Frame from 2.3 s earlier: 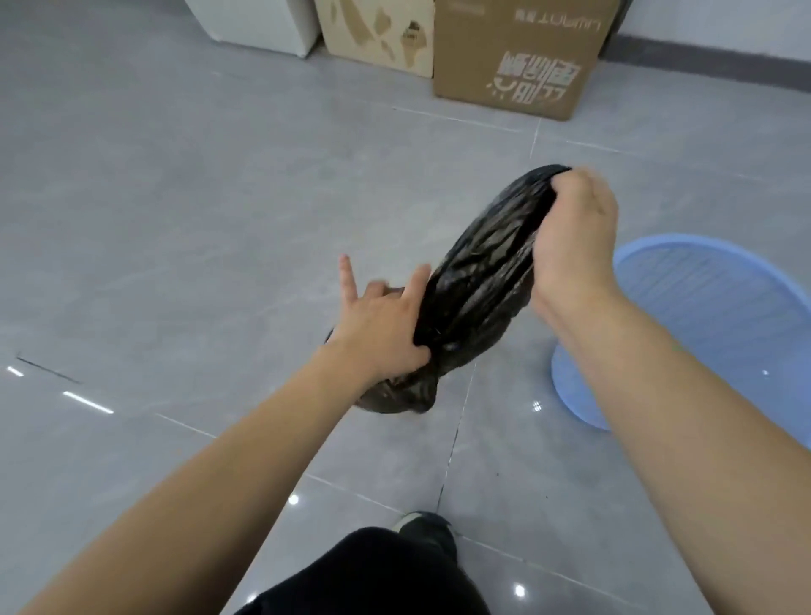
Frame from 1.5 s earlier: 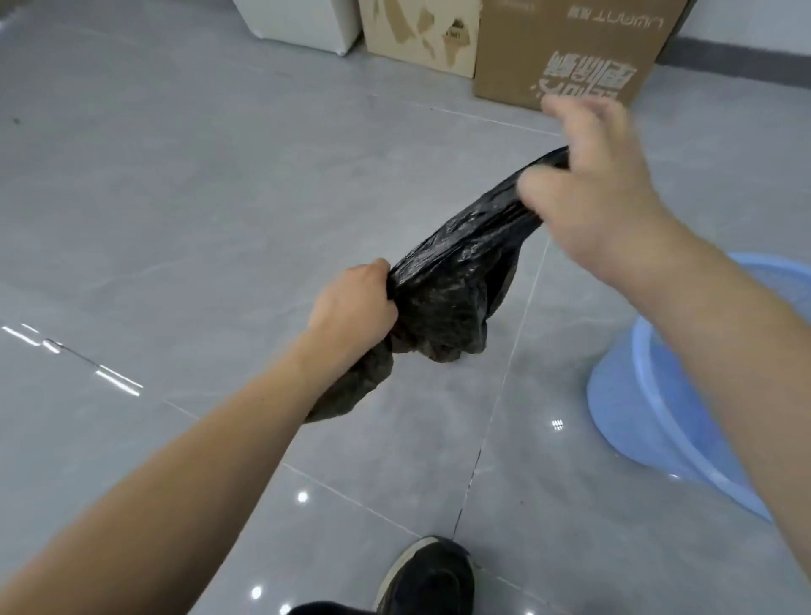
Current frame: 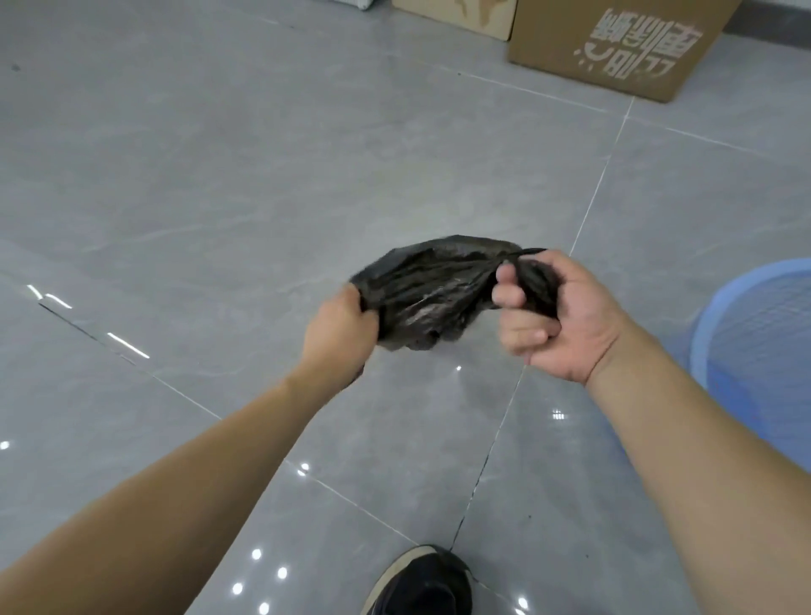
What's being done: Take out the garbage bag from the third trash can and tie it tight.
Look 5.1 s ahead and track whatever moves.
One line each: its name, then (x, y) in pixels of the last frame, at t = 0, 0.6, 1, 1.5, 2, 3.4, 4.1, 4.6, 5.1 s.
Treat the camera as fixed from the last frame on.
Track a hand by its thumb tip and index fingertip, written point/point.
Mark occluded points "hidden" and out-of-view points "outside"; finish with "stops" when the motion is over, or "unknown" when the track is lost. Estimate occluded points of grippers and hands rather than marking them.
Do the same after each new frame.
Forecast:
black plastic garbage bag: (437, 289) (490, 305) (471, 314) (474, 328) (484, 316) (479, 340) (471, 343) (492, 338) (499, 332)
left hand: (363, 312)/(366, 318) (414, 403)/(402, 414) (384, 325)/(379, 336) (429, 310)/(435, 324) (454, 266)/(460, 287) (484, 317)/(477, 315) (464, 294)/(472, 282) (469, 321)/(473, 300) (490, 312)/(492, 303)
right hand: (513, 263)/(499, 276) (533, 233)/(519, 242) (461, 356)/(436, 332) (494, 351)/(482, 356) (484, 337)/(502, 330) (512, 300)/(506, 293) (506, 312)/(497, 318) (528, 298)/(511, 291) (524, 274)/(515, 292)

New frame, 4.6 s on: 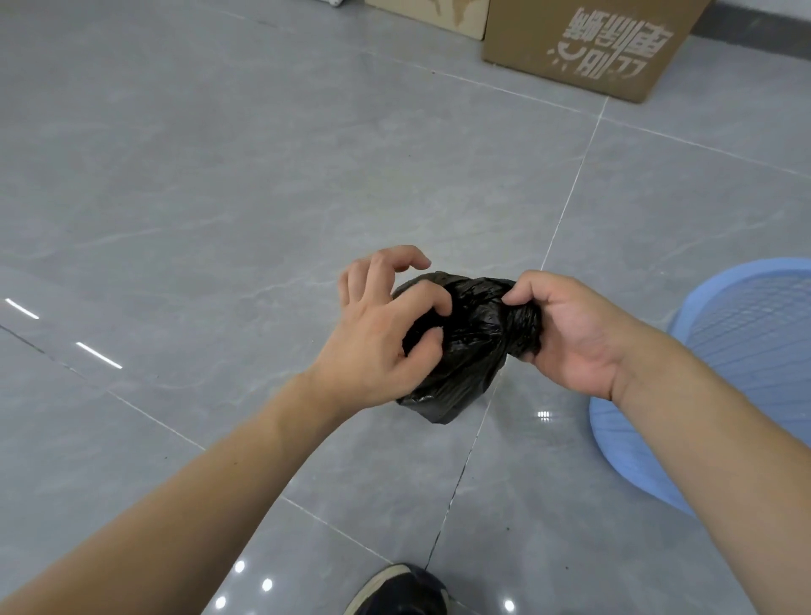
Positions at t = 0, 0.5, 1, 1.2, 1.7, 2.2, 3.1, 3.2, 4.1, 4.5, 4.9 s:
black plastic garbage bag: (463, 345) (469, 338) (456, 342) (480, 344) (463, 309) (431, 321) (459, 339) (459, 341) (462, 343) (464, 348) (480, 358)
left hand: (438, 327)/(442, 304) (459, 317)/(461, 308) (442, 271)/(447, 278) (473, 320)/(464, 300) (409, 255)/(415, 258) (344, 300)/(346, 307) (414, 356)/(406, 362) (401, 337)/(386, 346) (438, 299)/(450, 310) (443, 294)/(457, 303) (467, 354)/(467, 306)
right hand: (499, 302)/(483, 294) (494, 276)/(486, 296) (493, 290)/(492, 309) (500, 289)/(499, 297) (521, 278)/(512, 271) (521, 338)/(523, 352) (463, 353)/(443, 336) (448, 360)/(439, 345) (488, 348)/(480, 350) (488, 344)/(485, 336) (495, 328)/(483, 321)

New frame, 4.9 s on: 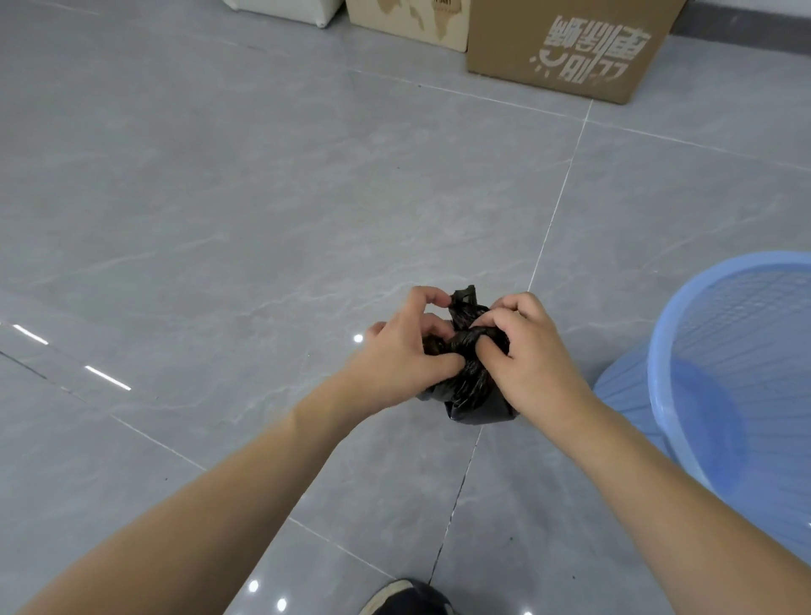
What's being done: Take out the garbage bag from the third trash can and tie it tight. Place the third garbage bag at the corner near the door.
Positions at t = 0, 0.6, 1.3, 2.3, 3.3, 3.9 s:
black plastic garbage bag: (470, 365) (464, 381) (469, 377) (433, 352) (618, 157) hidden
left hand: (457, 362)/(454, 314) (432, 325)/(447, 324) (452, 337)/(457, 325) (363, 310)/(374, 322) (555, 89)/(563, 126) unknown
right hand: (484, 335)/(473, 328) (481, 345)/(461, 347) (496, 327)/(480, 315) (499, 323)/(507, 311) (719, 130)/(682, 126) unknown

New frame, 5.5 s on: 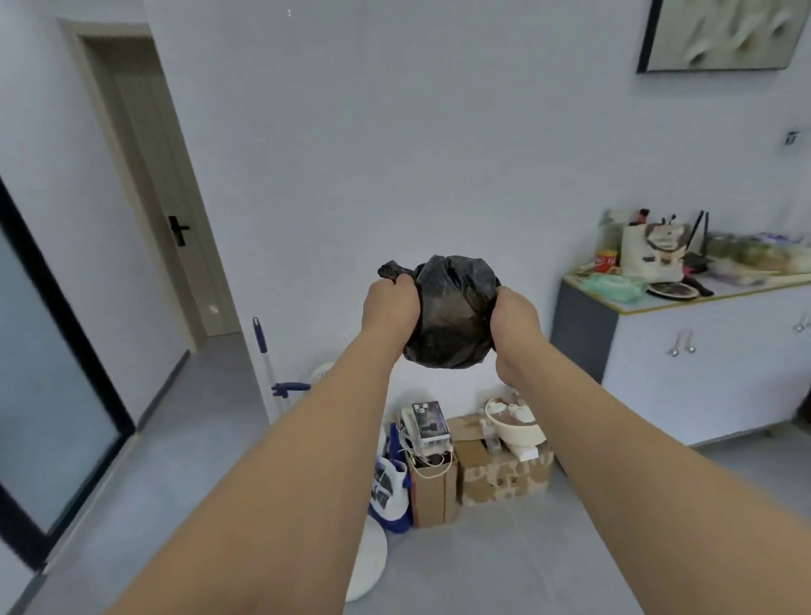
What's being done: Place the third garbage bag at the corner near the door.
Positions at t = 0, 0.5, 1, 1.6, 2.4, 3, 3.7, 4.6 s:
black plastic garbage bag: (451, 312) (665, 307) outside outside outside outside outside outside
left hand: (403, 284)/(416, 295) (612, 269)/(623, 283) outside outside outside outside outside outside

